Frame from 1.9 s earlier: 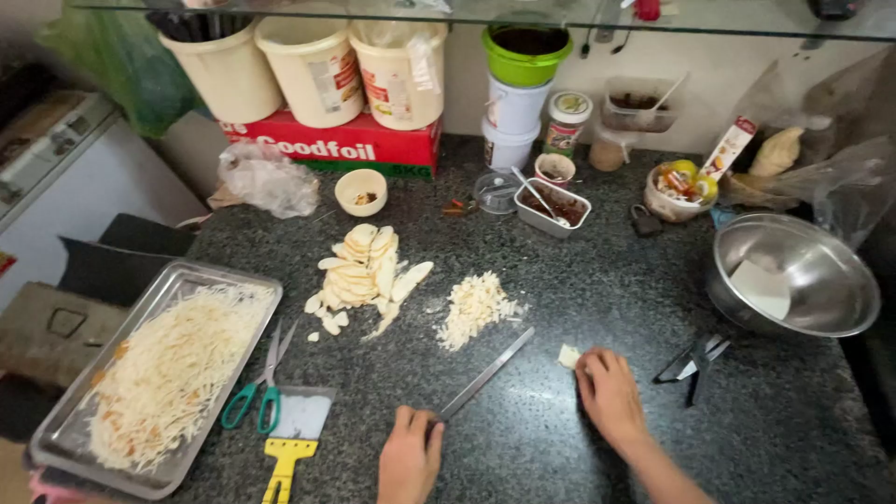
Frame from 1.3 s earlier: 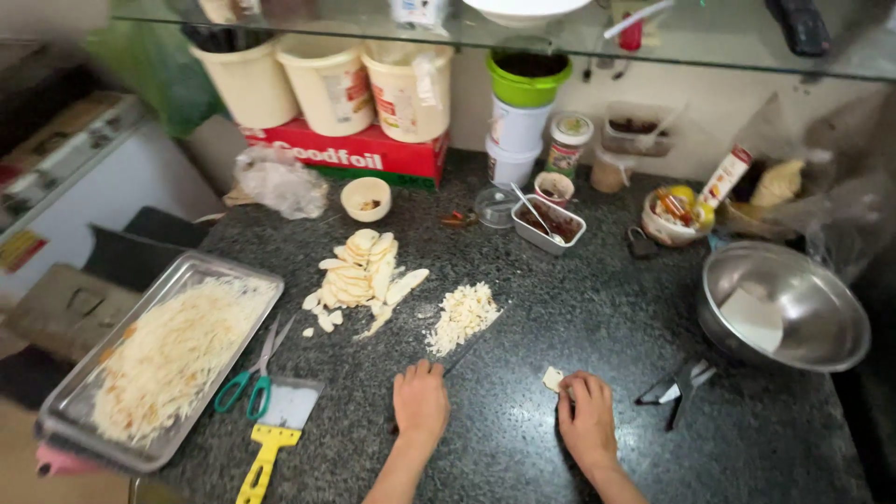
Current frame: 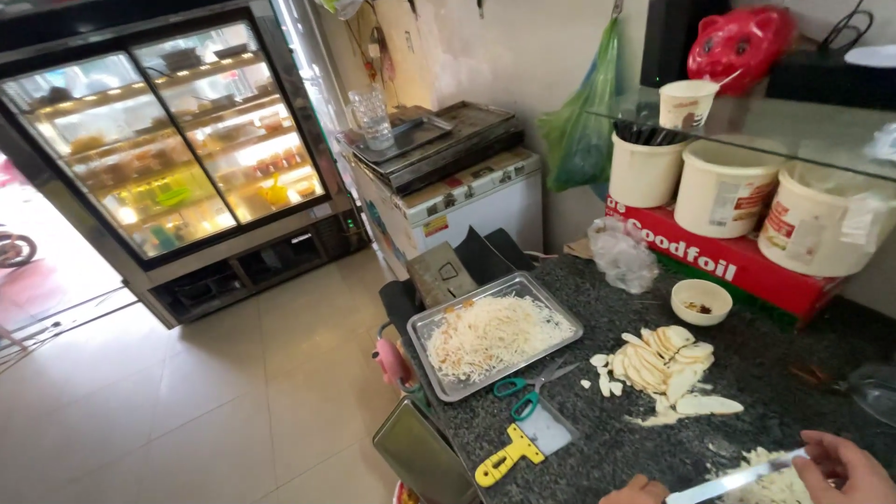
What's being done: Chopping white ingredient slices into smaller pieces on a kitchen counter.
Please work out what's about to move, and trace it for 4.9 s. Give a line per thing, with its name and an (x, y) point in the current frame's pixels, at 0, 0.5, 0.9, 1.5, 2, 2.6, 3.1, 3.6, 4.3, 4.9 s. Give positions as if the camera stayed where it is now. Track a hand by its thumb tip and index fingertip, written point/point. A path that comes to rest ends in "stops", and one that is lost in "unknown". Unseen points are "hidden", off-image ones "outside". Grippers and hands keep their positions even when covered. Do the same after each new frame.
long thin knife: (725, 484) outside outside outside outside outside outside outside outside outside
left hand: (649, 490)/(656, 490) outside outside outside outside outside outside outside outside outside
right hand: (795, 463)/(809, 441) outside outside outside stops

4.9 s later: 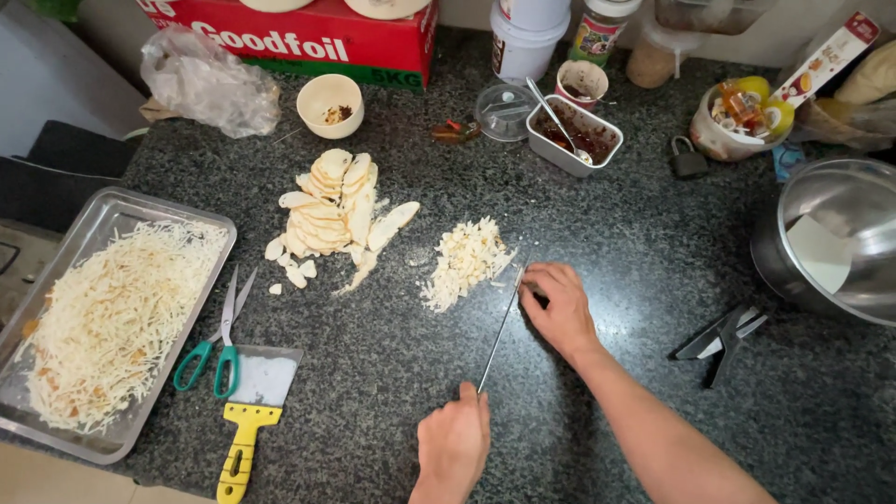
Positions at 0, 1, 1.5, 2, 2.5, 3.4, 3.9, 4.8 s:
long thin knife: (497, 340) (496, 341) (497, 353) (486, 337) (505, 336) (508, 326) (496, 355) (501, 348)
small stack of white slices: (528, 281) (528, 278) (555, 311) (531, 284) stops
left hand: (481, 402)/(467, 407) (480, 403)/(465, 412) (484, 404)/(467, 406) (475, 398)/(460, 404) (492, 395)/(476, 400) (494, 382)/(480, 391) (479, 419)/(464, 423) (484, 408)/(472, 415)
right hand: (524, 291)/(525, 283) (523, 291)/(524, 283) (547, 318)/(552, 311) (529, 296)/(532, 290) stops

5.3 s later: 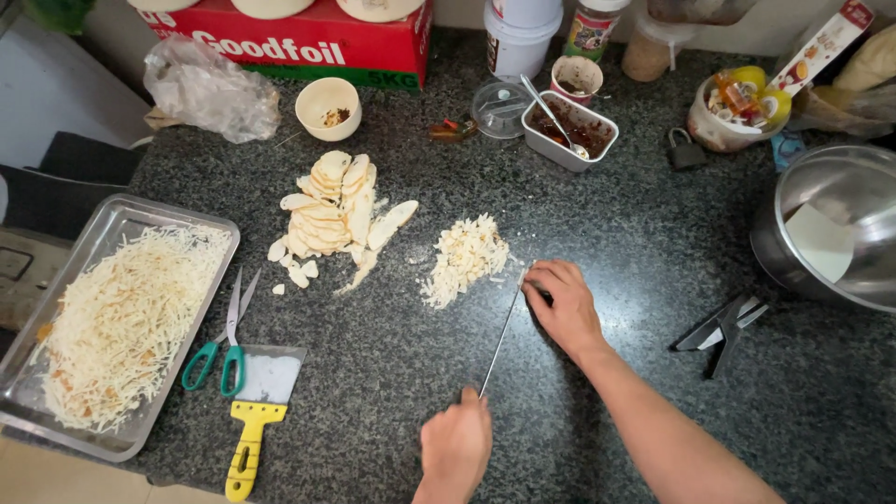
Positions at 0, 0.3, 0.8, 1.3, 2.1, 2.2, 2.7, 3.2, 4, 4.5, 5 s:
long thin knife: (498, 344) (494, 359) (485, 358) (499, 336) (499, 345) (502, 338) (504, 332) (492, 341) (504, 336) (508, 323) (504, 340)
left hand: (483, 405)/(470, 410) (476, 424)/(462, 430) (469, 420)/(456, 426) (483, 401)/(470, 404) (481, 410)/(467, 416) (486, 400)/(472, 405) (490, 393)/(476, 401) (480, 397)/(467, 405) (489, 396)/(475, 401) (493, 382)/(479, 386) (489, 404)/(475, 406)

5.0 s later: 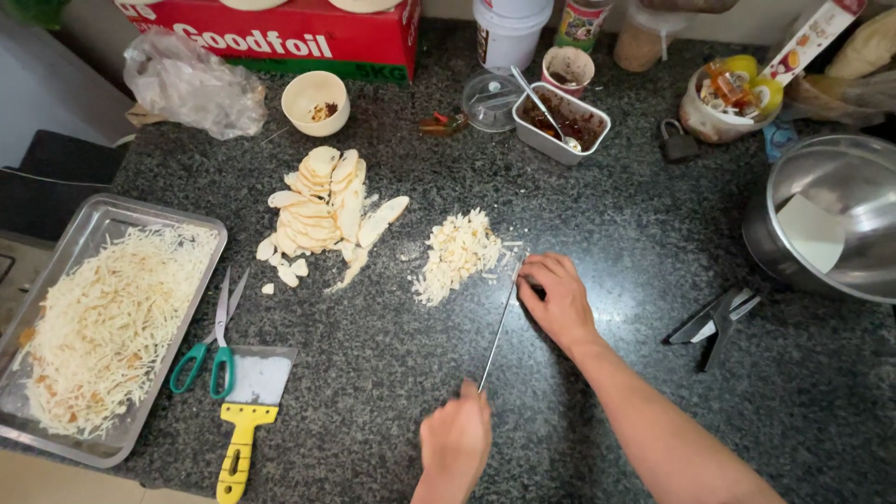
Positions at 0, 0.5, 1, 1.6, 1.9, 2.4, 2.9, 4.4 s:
long thin knife: (497, 337) (486, 354) (496, 334) (499, 327) (496, 341) (489, 353) (500, 328) (482, 347)
left hand: (482, 402)/(469, 404) (470, 420)/(455, 427) (481, 392)/(467, 399) (484, 388)/(470, 392) (478, 406)/(464, 412) (470, 419)/(455, 423) (484, 390)/(471, 398) (464, 412)/(450, 417)

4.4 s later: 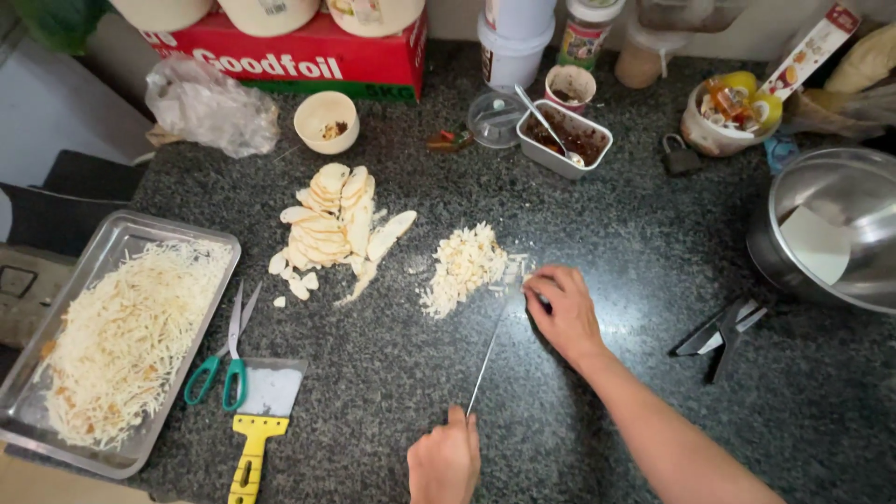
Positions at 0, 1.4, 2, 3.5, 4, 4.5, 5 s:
long thin knife: (487, 357) (501, 350) (505, 348) (514, 329) (491, 353) (505, 342) (495, 365)
left hand: (469, 422)/(455, 427) (486, 410)/(472, 418) (489, 407)/(478, 416) (499, 388)/(486, 394) (477, 414)/(466, 421) (489, 402)/(477, 410) (475, 432)/(460, 433)

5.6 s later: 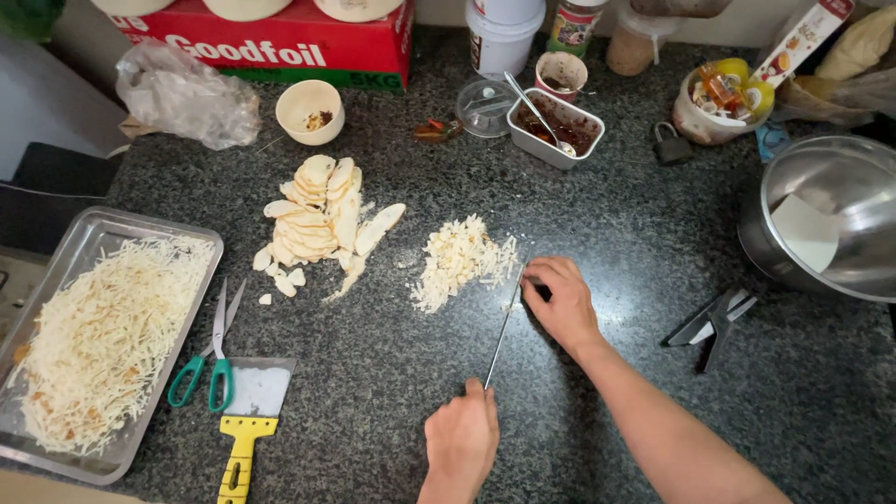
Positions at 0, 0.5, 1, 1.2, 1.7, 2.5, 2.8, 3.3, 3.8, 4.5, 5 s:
long thin knife: (503, 335) (495, 352) (495, 335) (503, 334) (506, 323) (503, 338) (509, 323) (487, 363) (506, 336) (507, 341) (498, 348)
left hand: (489, 397)/(475, 404) (480, 418)/(465, 421) (480, 398)/(467, 405) (490, 394)/(476, 403) (490, 383)/(478, 390) (490, 399)/(477, 407) (494, 385)/(480, 394) (471, 429)/(456, 436) (491, 399)/(478, 409) (493, 406)/(479, 412) (485, 410)/(471, 406)

